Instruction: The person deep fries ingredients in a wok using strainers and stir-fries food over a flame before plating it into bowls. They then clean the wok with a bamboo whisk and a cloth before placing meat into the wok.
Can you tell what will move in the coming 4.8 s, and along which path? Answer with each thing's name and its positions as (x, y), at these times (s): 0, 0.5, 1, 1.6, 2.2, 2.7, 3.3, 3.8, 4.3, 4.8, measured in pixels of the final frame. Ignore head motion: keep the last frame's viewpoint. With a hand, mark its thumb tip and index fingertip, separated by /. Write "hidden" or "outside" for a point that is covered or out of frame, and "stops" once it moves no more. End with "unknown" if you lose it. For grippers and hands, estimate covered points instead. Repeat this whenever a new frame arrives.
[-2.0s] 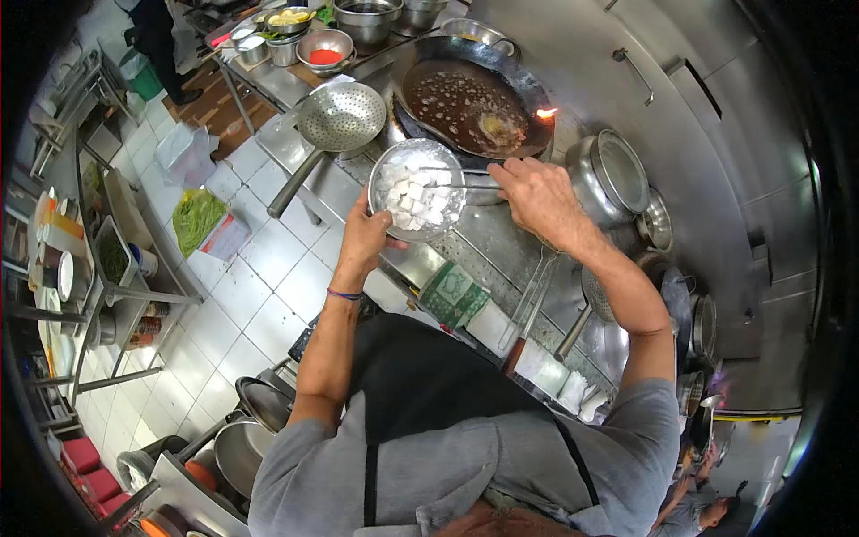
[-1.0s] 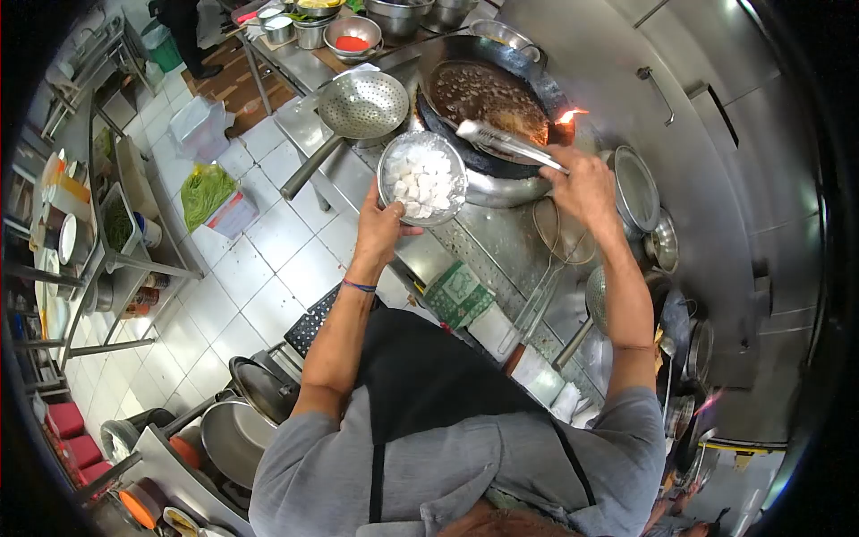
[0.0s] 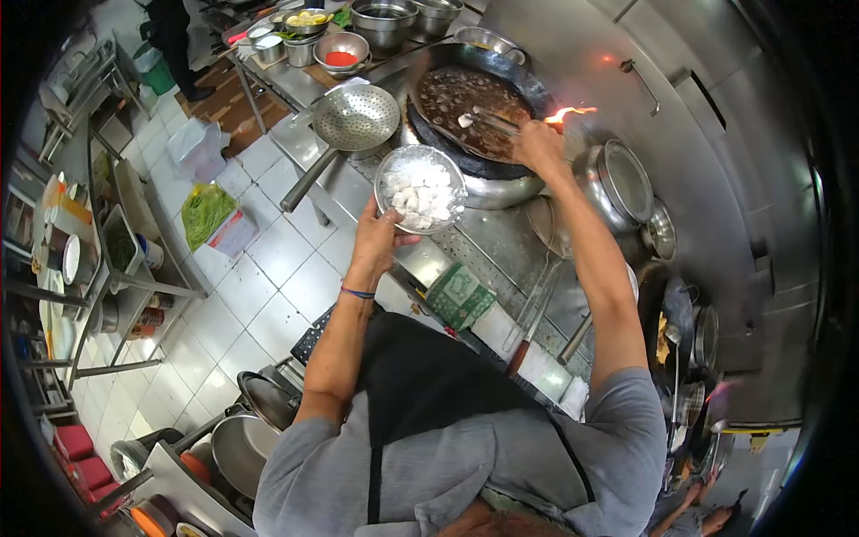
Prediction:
small steel bowl: (420, 189) (425, 184) (417, 185) (426, 186) (432, 183) (420, 179) (409, 178) (404, 175) (414, 177) (401, 179)
metal tongs: (495, 122) (461, 162) (476, 150) (512, 141) (506, 165) (495, 186) (528, 144) (515, 149) (469, 169) (502, 105)
left hand: (399, 215)/(388, 187) (402, 211)/(386, 176) (399, 215)/(378, 180) (407, 216)/(390, 182) (410, 214)/(393, 175) (401, 212)/(380, 175) (394, 211)/(372, 177) (391, 208)/(368, 173) (393, 206)/(374, 170) (383, 208)/(366, 177)
right hand: (519, 140)/(525, 133) (498, 178)/(501, 160) (505, 163)/(508, 147) (536, 155)/(540, 145) (532, 181)/(530, 162) (529, 198)/(528, 178) (545, 166)/(551, 157) (542, 169)/(545, 158) (506, 182)/(504, 173) (523, 122)/(526, 112)

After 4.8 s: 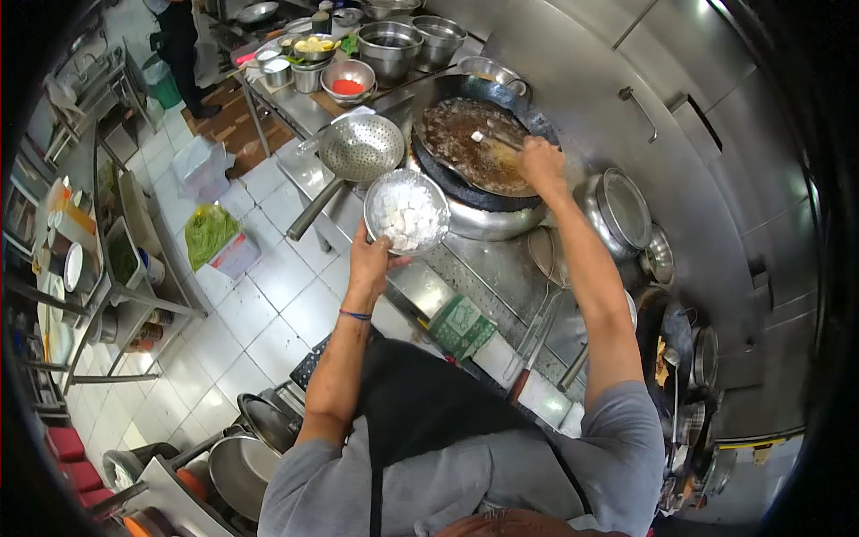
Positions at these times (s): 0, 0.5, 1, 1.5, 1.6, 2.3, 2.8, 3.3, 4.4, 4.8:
small steel bowl: (407, 212) (410, 205) (398, 211) (398, 206) (406, 204) (428, 208) (421, 218) (409, 240) (417, 228) (435, 220)
metal tongs: (505, 140) (461, 211) (478, 171) (454, 214) (450, 219) (470, 219) (545, 189) (550, 200) (526, 190) (470, 211)
left hand: (389, 241)/(372, 209) (391, 238)/(373, 200) (384, 240)/(365, 207) (381, 239)/(360, 204) (384, 237)/(364, 200) (405, 240)/(389, 203) (395, 245)/(386, 216) (387, 262)/(376, 232) (399, 256)/(387, 223) (409, 249)/(393, 208)
right hand: (525, 156)/(528, 146) (499, 228)/(500, 211) (510, 189)/(511, 176) (492, 222)/(488, 200) (488, 230)/(484, 209) (514, 229)/(515, 218) (563, 209)/(568, 200) (565, 223)/(572, 210) (547, 205)/(551, 198) (506, 234)/(509, 216)

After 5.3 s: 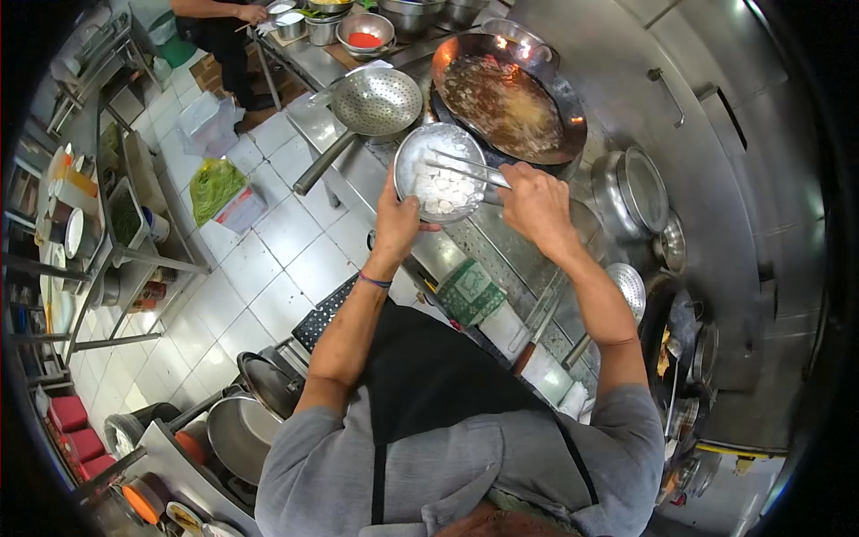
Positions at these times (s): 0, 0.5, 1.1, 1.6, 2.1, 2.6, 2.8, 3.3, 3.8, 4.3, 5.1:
small steel bowl: (440, 172) (416, 167) (427, 161) (433, 158) (434, 162) (449, 166) (434, 169) (446, 167) (421, 171) (418, 161) (428, 160)
metal tongs: (470, 168) (524, 99) (516, 113) (486, 153) (556, 143) (519, 182) (560, 151) (500, 196) (550, 142) (515, 158) (500, 171)
left hand: (415, 200)/(399, 160) (397, 195)/(376, 156) (412, 192)/(388, 151) (417, 192)/(391, 148) (419, 196)/(393, 152) (424, 192)/(408, 146) (418, 197)/(396, 155) (420, 197)/(402, 150) (401, 203)/(383, 160) (400, 192)/(380, 151) (403, 191)/(388, 151)
right hand: (509, 190)/(513, 177) (542, 125)/(549, 116) (539, 140)/(546, 130) (517, 168)/(523, 155) (572, 159)/(578, 151) (556, 198)/(553, 178) (583, 174)/(587, 159) (533, 212)/(534, 194) (572, 170)/(574, 152) (551, 179)/(550, 162) (529, 185)/(529, 165)

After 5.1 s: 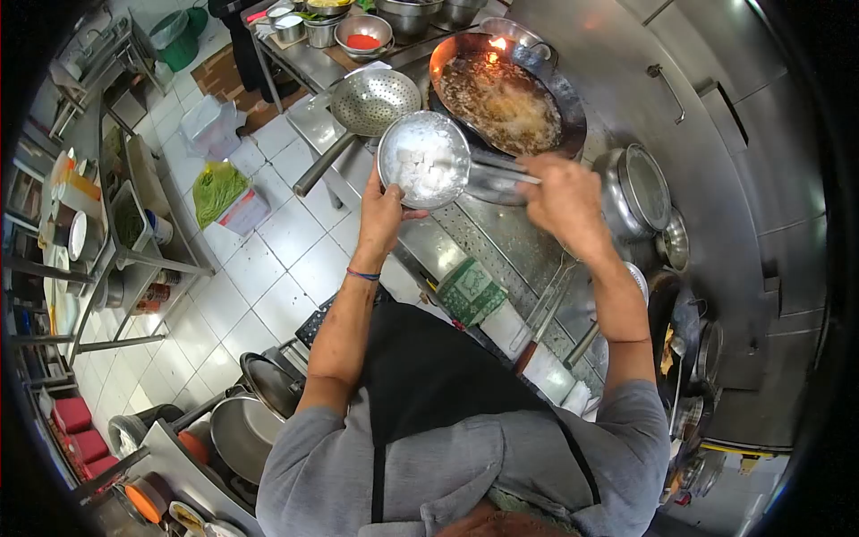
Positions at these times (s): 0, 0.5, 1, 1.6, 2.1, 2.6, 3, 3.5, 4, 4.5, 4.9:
small steel bowl: (424, 160) (425, 168) (425, 169) (429, 172) (419, 172) (423, 167) (417, 164) (421, 166) (438, 163) (427, 165) (442, 172)
metal tongs: (495, 169) (495, 148) (514, 105) (442, 179) (514, 111) (505, 117) (484, 129) (521, 115) (465, 182) (543, 123) (471, 197)
left hand: (400, 191)/(385, 151) (399, 197)/(393, 160) (400, 195)/(391, 159) (404, 196)/(392, 152) (398, 200)/(381, 158) (406, 196)/(388, 154) (397, 195)/(379, 152) (402, 196)/(385, 151) (411, 193)/(397, 146) (408, 194)/(389, 151) (413, 188)/(409, 144)
right hand: (525, 182)/(524, 163) (527, 169)/(524, 145) (545, 125)/(546, 112) (499, 186)/(487, 177) (537, 136)/(543, 125) (531, 139)/(536, 127) (519, 146)/(520, 130) (551, 140)/(554, 123) (517, 197)/(508, 181) (570, 141)/(574, 127) (523, 201)/(514, 191)

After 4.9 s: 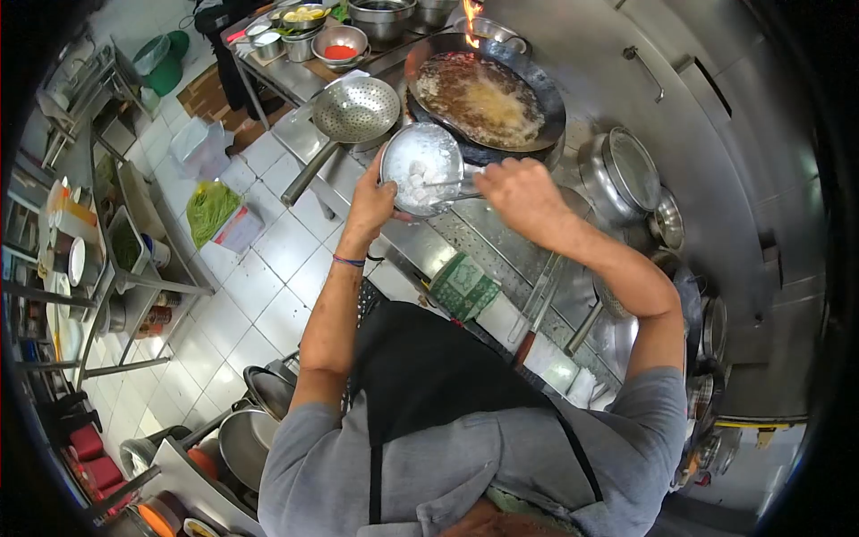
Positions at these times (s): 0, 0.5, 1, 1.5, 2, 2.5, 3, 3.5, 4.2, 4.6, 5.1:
small steel bowl: (421, 169) (410, 167) (418, 166) (404, 163) (396, 158) (391, 157) (385, 163) (397, 160) (384, 161) (397, 151) (348, 207)
metal tongs: (450, 189) (523, 112) (470, 175) (512, 112) (473, 144) (458, 130) (468, 100) (444, 150) (487, 72) (442, 151) (504, 59)
left hand: (394, 187)/(387, 145) (387, 192)/(375, 154) (389, 190)/(379, 146) (383, 190)/(367, 153) (379, 186)/(355, 148) (373, 188)/(351, 149) (367, 192)/(346, 155) (369, 186)/(355, 147) (362, 187)/(345, 152) (369, 179)/(354, 140) (327, 244)/(305, 210)
right hand: (501, 189)/(492, 179) (552, 127)/(554, 119) (515, 186)/(504, 168) (532, 136)/(537, 123) (506, 159)/(507, 144) (495, 141)/(491, 120) (502, 108)/(502, 101) (486, 157)/(482, 141) (503, 94)/(507, 81) (478, 163)/(476, 144) (513, 76)/(522, 66)

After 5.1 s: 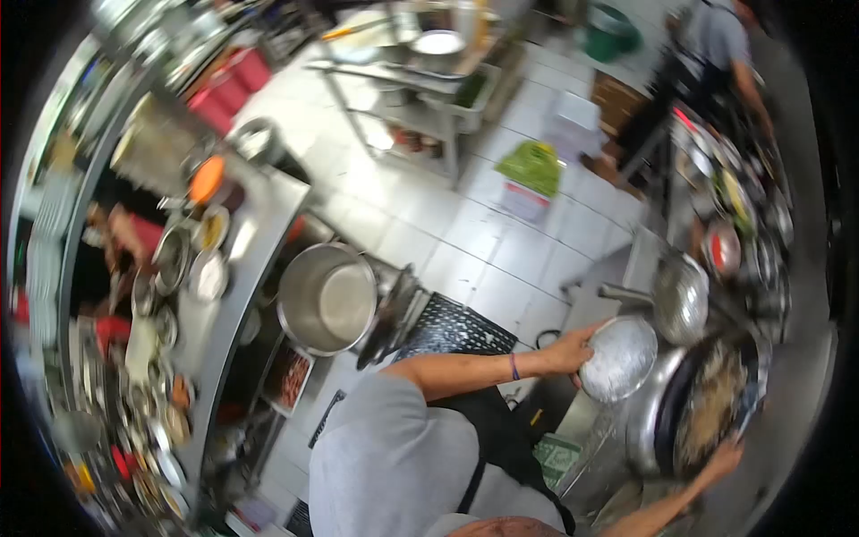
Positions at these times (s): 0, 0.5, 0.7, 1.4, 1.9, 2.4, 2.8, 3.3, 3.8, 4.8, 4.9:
small steel bowl: (617, 358) (459, 374) (423, 379) (296, 373) (205, 335) (199, 318) (199, 318) (199, 318) (199, 318) (199, 318) hidden
metal tongs: (746, 415) (719, 425) (697, 420) (464, 396) (411, 384) (426, 376) (458, 437) (584, 524) outside outside (572, 486)
left hand: (586, 356)/(607, 320) (427, 392)/(423, 360) (389, 399)/(383, 369) (259, 383)/(268, 370) (187, 357)/(192, 349) (247, 389)/(266, 389) (229, 399)/(237, 393) (379, 481)/(391, 474) (370, 453)/(380, 446) (423, 405)/(432, 400) (436, 389)/(445, 386)
right hand: (734, 430)/(742, 431) (695, 452)/(700, 445) (677, 447)/(671, 442) (469, 418)/(468, 420) (417, 402)/(418, 411) (432, 401)/(435, 398) (451, 456)/(461, 439) outside/(577, 531) outside (565, 536)/(578, 536) (542, 491)/(560, 498)

